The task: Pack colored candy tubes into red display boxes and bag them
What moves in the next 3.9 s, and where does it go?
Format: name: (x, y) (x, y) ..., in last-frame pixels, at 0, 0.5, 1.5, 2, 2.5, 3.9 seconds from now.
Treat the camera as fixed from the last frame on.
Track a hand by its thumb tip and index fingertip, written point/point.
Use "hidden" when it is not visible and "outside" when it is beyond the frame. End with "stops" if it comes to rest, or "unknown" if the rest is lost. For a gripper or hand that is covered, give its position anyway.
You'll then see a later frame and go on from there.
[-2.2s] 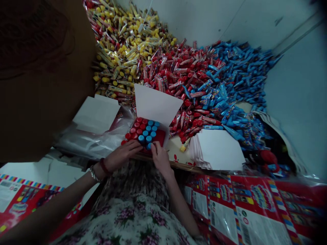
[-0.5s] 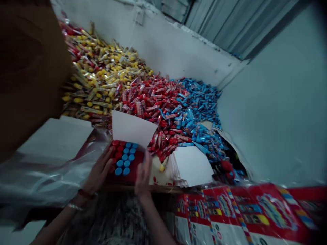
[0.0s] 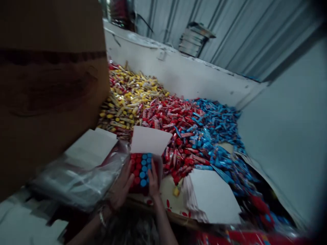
right hand: (147, 171)/(151, 159) (180, 125)/(182, 123) (153, 125)/(152, 125) (144, 110)/(143, 107) (136, 127)/(137, 127) (143, 120)/(146, 123)

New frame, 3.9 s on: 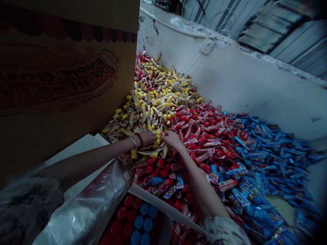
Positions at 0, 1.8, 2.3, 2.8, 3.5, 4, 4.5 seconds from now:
bunch of yellow candy tubes: (152, 139) hidden outside outside outside (143, 236) (144, 228)
pair of yellow candy tubes: (163, 135) outside (173, 232) (168, 240) (167, 230) (169, 239) (171, 237)
right hand: (162, 135)/(164, 138) outside (172, 244)/(168, 232) outside/(185, 235) outside/(162, 240) outside/(169, 239) outside/(170, 241)

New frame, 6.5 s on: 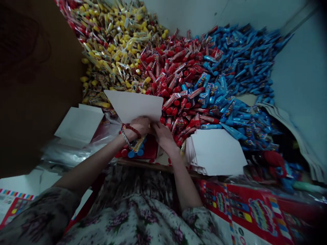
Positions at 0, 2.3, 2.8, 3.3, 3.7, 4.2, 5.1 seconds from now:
bunch of yellow candy tubes: (142, 136) hidden hidden hidden (131, 128) (120, 141) (146, 135)
pair of yellow candy tubes: (152, 127) (165, 138) (166, 138) (161, 137) (154, 129) (149, 132) (156, 133)
right hand: (156, 132)/(151, 126) (167, 139)/(166, 133) (168, 140)/(168, 135) (163, 140)/(161, 134) (159, 134)/(156, 129) (154, 133)/(152, 135) (181, 152)/(182, 150)

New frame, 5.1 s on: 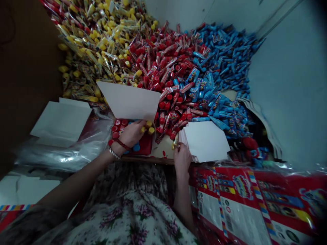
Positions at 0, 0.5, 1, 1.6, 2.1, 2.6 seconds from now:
bunch of yellow candy tubes: (141, 129) (131, 129) (133, 127) (135, 124) hidden hidden
yellow candy tube: (175, 142) (175, 145) (157, 142) (151, 136) (152, 136) (150, 136)
left hand: (146, 128)/(146, 125) (141, 131)/(143, 131) unknown
right hand: (175, 144)/(176, 142) (173, 149)/(177, 145) (159, 143)/(155, 139) (151, 138)/(147, 135) (155, 136)/(157, 134) (146, 142)/(145, 141)

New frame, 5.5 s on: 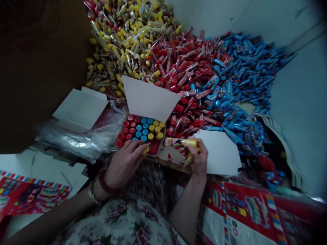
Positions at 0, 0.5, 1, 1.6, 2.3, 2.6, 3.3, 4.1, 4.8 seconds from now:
bunch of yellow candy tubes: (146, 150) (147, 148) (149, 139) (152, 142) (150, 137) (151, 140) (145, 152) (145, 150) (148, 149)
pair of yellow candy tubes: (184, 146) (164, 147) (159, 145) (158, 145) (177, 150) (168, 149) (157, 150) (154, 149) (154, 149)
left hand: (146, 152)/(148, 147) (146, 152)/(148, 149) (149, 141)/(149, 142) (150, 146)/(151, 147) (151, 141)/(149, 140) (153, 141)/(152, 135) (147, 154)/(149, 149) (146, 152)/(145, 150) (149, 154)/(149, 154)
right hand: (191, 143)/(190, 141) (164, 150)/(164, 145) (163, 147)/(160, 143) (164, 145)/(161, 145) (174, 144)/(174, 141) (173, 149)/(173, 143) (163, 153)/(158, 149) (171, 153)/(170, 147) (172, 156)/(168, 152)

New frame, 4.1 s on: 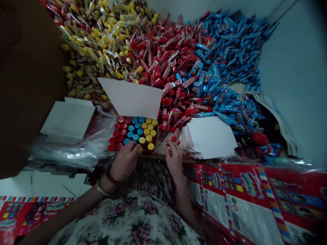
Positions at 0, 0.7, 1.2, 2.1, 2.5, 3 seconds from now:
left hand: (140, 150)/(140, 148) (144, 152)/(144, 151) (142, 158)/(144, 155) (141, 149)/(143, 148) (138, 148)/(144, 145) (139, 147)/(143, 146)
right hand: (166, 147)/(165, 141) (168, 149)/(164, 146) (164, 147)/(160, 146) (159, 146)/(156, 144) (152, 148)/(150, 144) (154, 149)/(153, 144)

